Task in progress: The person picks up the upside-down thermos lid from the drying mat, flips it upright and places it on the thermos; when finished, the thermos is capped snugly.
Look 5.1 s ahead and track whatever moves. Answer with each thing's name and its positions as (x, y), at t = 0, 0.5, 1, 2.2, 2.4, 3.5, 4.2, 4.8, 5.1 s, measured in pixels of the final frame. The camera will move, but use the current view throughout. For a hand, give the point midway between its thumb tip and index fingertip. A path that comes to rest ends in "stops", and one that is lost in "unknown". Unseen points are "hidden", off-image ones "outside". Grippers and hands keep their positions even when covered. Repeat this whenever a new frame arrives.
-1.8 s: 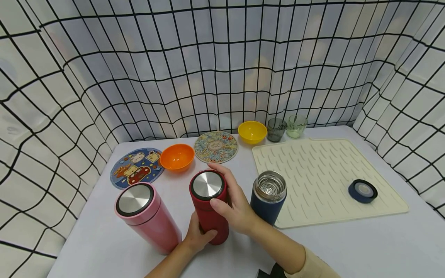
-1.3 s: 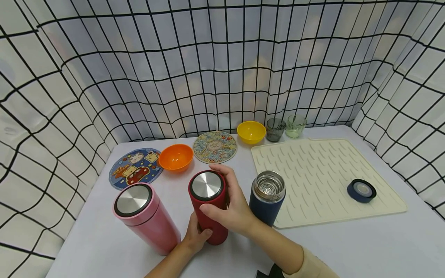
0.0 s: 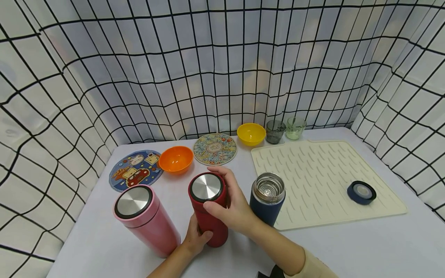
left hand: (204, 216) (206, 217) (206, 217) (210, 217) (210, 217) (211, 217) (210, 217) (199, 209) (188, 216)
right hand: (199, 182) (198, 183) (196, 185) (197, 189) (197, 187) (195, 190) (195, 190) (201, 187) (211, 191)

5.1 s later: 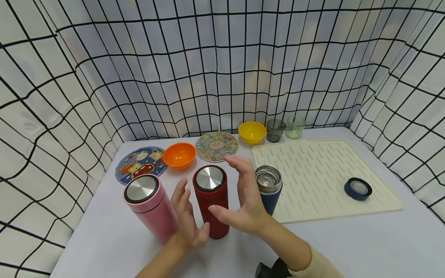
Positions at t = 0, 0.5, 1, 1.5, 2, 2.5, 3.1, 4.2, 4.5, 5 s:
navy blue thermos lid: (358, 188) (358, 188) (358, 188) (358, 188) (353, 186) (354, 186) (347, 169) (287, 163) (275, 162) (267, 166)
left hand: (192, 203) (219, 238) (248, 216) (249, 214) stops
right hand: (213, 179) (275, 181) (329, 156) (350, 165) (341, 182) (345, 181) (339, 168) (279, 164) (270, 163) (261, 168)

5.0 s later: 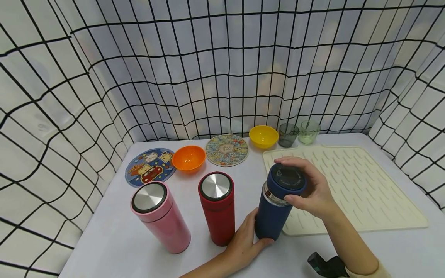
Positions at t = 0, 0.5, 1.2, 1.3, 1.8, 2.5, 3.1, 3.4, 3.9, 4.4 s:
right hand: (275, 179) (267, 180) (268, 185) (268, 185) (274, 178) (273, 176) (274, 172) (275, 173) (273, 178) (271, 181)

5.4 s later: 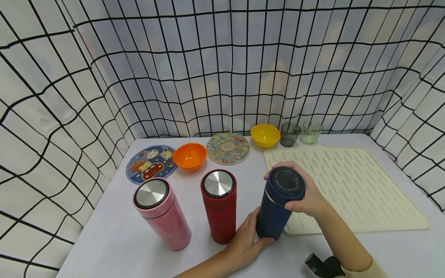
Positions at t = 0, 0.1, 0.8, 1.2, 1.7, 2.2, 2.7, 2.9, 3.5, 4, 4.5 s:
right hand: (271, 184) (270, 185) (270, 179) (268, 183) (269, 183) (275, 174) (275, 172) (275, 175) (276, 170) (277, 173) (275, 176)

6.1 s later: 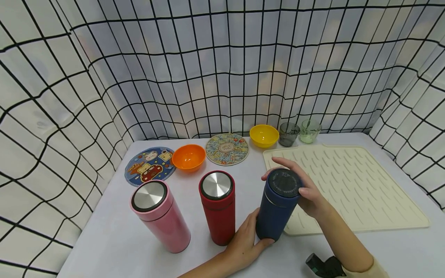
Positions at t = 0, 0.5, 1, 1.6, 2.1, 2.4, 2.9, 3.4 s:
right hand: (274, 171) (274, 172) (274, 175) (274, 176) (274, 175) (274, 174) (274, 179) (273, 181)

